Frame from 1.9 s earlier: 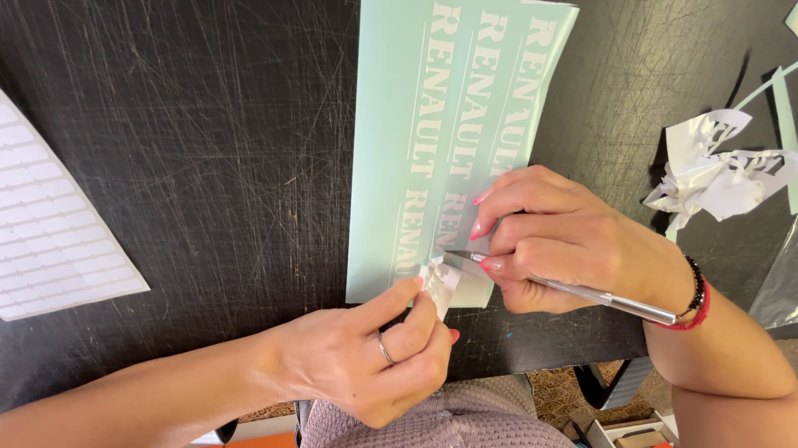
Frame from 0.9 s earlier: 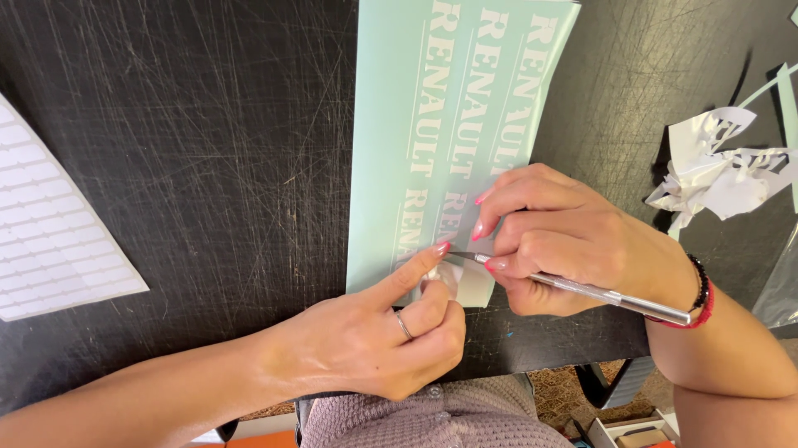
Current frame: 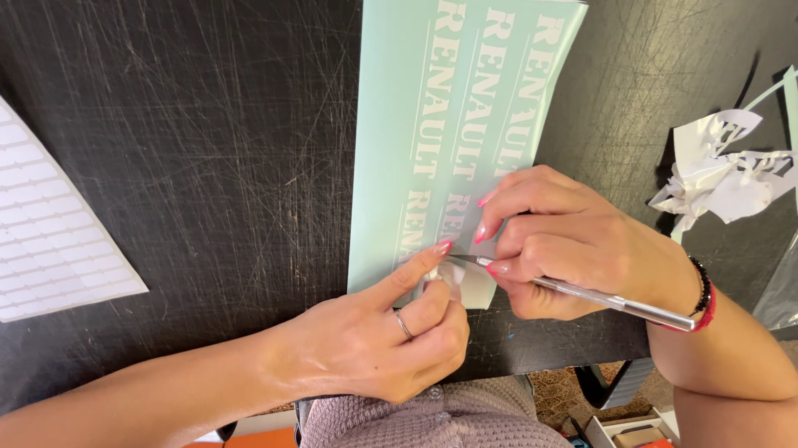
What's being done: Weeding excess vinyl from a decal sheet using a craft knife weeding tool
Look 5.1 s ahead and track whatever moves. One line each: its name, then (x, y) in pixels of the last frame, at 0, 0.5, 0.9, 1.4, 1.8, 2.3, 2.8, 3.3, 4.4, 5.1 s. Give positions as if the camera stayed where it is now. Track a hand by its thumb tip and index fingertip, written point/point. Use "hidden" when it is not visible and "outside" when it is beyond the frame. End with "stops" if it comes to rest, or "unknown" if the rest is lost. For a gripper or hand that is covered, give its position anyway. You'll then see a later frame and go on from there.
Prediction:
silver craft knife: (571, 289) (569, 290) (567, 288) (567, 288) (571, 285) (577, 285) (581, 286) (579, 292) (570, 288) (552, 286)
mint green Renault decal sheet: (449, 149) (450, 149) (447, 149) (447, 148) (448, 148) (450, 149) (466, 149) (465, 141) stops
left hand: (457, 327)/(457, 311) (457, 327)/(449, 324) (448, 330)/(432, 336) (442, 335)/(424, 343) (447, 332)/(424, 344) (446, 333)/(419, 347) (459, 339)/(440, 332) (462, 335)/(452, 318) (470, 340)/(431, 335) (463, 338)/(450, 326)
right hand: (494, 272)/(523, 276) (495, 269)/(538, 273) (493, 268)/(544, 273) (493, 270)/(544, 274) (493, 268)/(539, 272) (497, 265)/(533, 274) (504, 269)/(535, 277) (501, 280)/(525, 286) (490, 266)/(523, 278) (482, 273)/(510, 274)

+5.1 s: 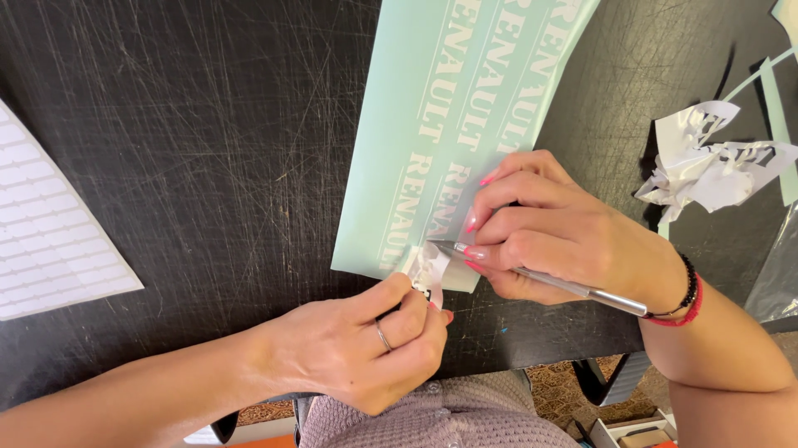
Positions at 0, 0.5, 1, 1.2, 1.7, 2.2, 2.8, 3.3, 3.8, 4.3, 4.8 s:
silver craft knife: (539, 275) (538, 275) (544, 273) (546, 276) (534, 276) (535, 276) (556, 279) stops
left hand: (453, 328)/(440, 316) (440, 355)/(449, 328) (440, 353)/(448, 323) (440, 350)/(447, 322) (442, 346)/(449, 322) (441, 348)/(450, 323) (440, 353)/(448, 322) (435, 331)/(418, 338) (435, 327)/(419, 336) (442, 335)/(443, 321) (438, 335)/(433, 327)

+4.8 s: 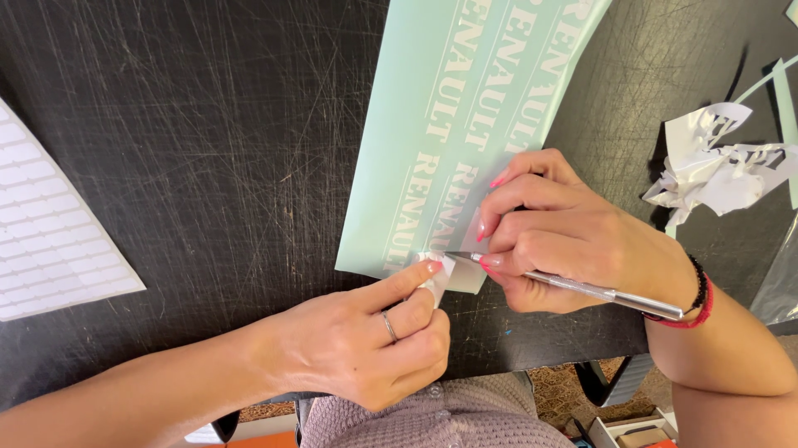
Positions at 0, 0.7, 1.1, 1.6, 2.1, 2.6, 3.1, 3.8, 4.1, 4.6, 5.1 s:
silver craft knife: (564, 283) (567, 283) (564, 284) (562, 284) (560, 284) (543, 286) (530, 316) (523, 306) (524, 306) (542, 310) (548, 314)
strip of excess white vinyl: (436, 277) (432, 279) (431, 279) (429, 280) (432, 288) (433, 293) (434, 294) (426, 301) (427, 303) (423, 295) (423, 294)
left hand: (445, 339)/(438, 330) (442, 347)/(429, 339) (440, 353)/(435, 339) (436, 354)/(418, 352) (452, 348)/(442, 341) (454, 343)/(443, 343) (445, 363)/(447, 336) (453, 366)/(431, 367) (451, 368)/(432, 374) (423, 375)/(410, 368) (426, 364)/(410, 365)
right hand: (487, 262)/(514, 274) (488, 267)/(517, 278) (485, 268)/(513, 280) (485, 265)/(511, 278) (481, 268)/(507, 278) (470, 269)/(503, 277) (470, 288)/(493, 293) (467, 279)/(495, 289) (468, 280)/(490, 286) (481, 286)/(495, 287) (487, 285)/(505, 293)

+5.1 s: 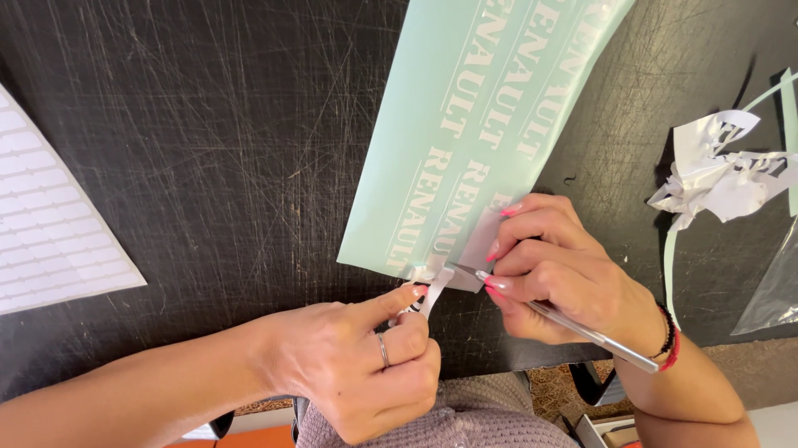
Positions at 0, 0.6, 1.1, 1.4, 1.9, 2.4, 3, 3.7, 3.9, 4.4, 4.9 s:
silver craft knife: (554, 316) (542, 314) (542, 311) (537, 312) (536, 312) (536, 312) (536, 315) (537, 314) (556, 316) (541, 318) (541, 319)
mint green Renault decal sheet: (475, 132) (475, 133) (476, 132) (477, 132) (477, 132) (474, 133) (474, 133) (470, 133) (468, 136) (468, 136) (460, 154)
strip of excess white vinyl: (429, 294) (423, 296) (427, 285) (424, 295) (429, 303) (433, 302) (423, 310) (422, 314) (419, 313) (418, 314) (413, 333)
left hand: (432, 365)/(415, 365) (398, 337)/(394, 341) (415, 345)/(399, 356) (397, 349)/(376, 365) (454, 378)/(434, 378) (461, 366)/(448, 365) (464, 379)/(439, 377) (460, 389)/(438, 388) (462, 379)/(435, 379) (458, 379)/(431, 378) (446, 407)/(417, 409)
right hand: (493, 286)/(511, 295) (484, 279)/(502, 288) (484, 281)/(499, 288) (481, 276)/(500, 286) (481, 280)/(504, 288) (481, 279)/(506, 288) (481, 283)/(499, 289) (480, 279)/(497, 285) (497, 287)/(507, 292) (475, 299)/(473, 281) (483, 294)/(475, 277)

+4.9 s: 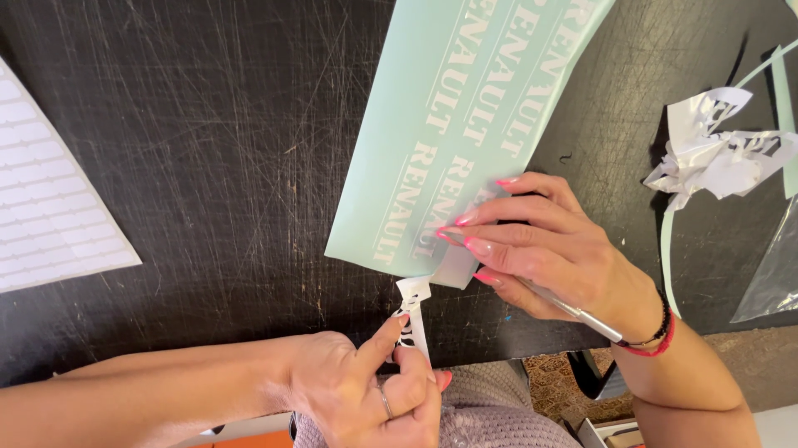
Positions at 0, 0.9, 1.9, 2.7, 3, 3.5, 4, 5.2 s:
silver craft knife: (541, 291) (545, 311) (543, 310) (537, 307) (536, 304) (541, 306) (540, 304) (517, 299)
strip of excess white vinyl: (413, 314) (417, 303) (416, 295) (416, 287) stops
left hand: (447, 385)/(418, 388) (446, 359)/(412, 370) (448, 338)/(414, 354) (437, 330)/(395, 358) (436, 328)/(396, 354) (434, 324)/(396, 348) (433, 322)/(391, 352) (440, 329)/(397, 352)
right hand: (483, 270)/(475, 251) (475, 290)/(490, 290) (471, 287)/(490, 296) (467, 276)/(485, 281) (468, 274)/(481, 279) (472, 279)/(489, 285) (472, 277)/(485, 280) (450, 273)/(466, 273)

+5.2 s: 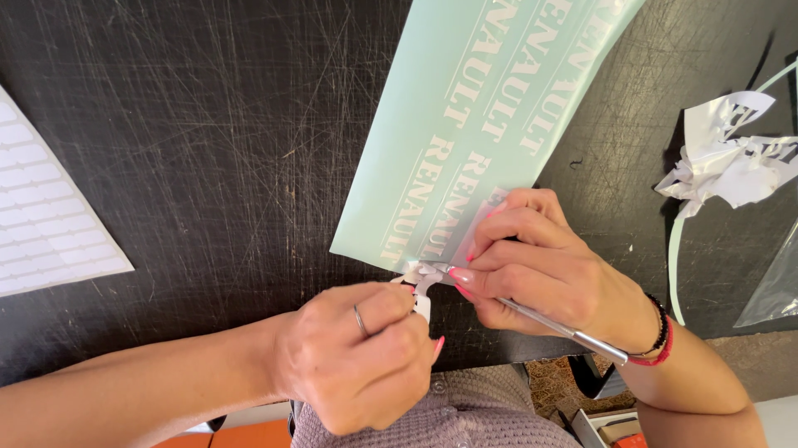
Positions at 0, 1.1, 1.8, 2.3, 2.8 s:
silver craft knife: (525, 311) (548, 319) (548, 317) (546, 318) (552, 318)
left hand: (445, 343)/(399, 365) (462, 365)/(437, 371) stops
right hand: (455, 282)/(471, 283) (477, 286)/(498, 296) (480, 284)/(498, 292) (476, 284)/(495, 292) (482, 283)/(503, 293)

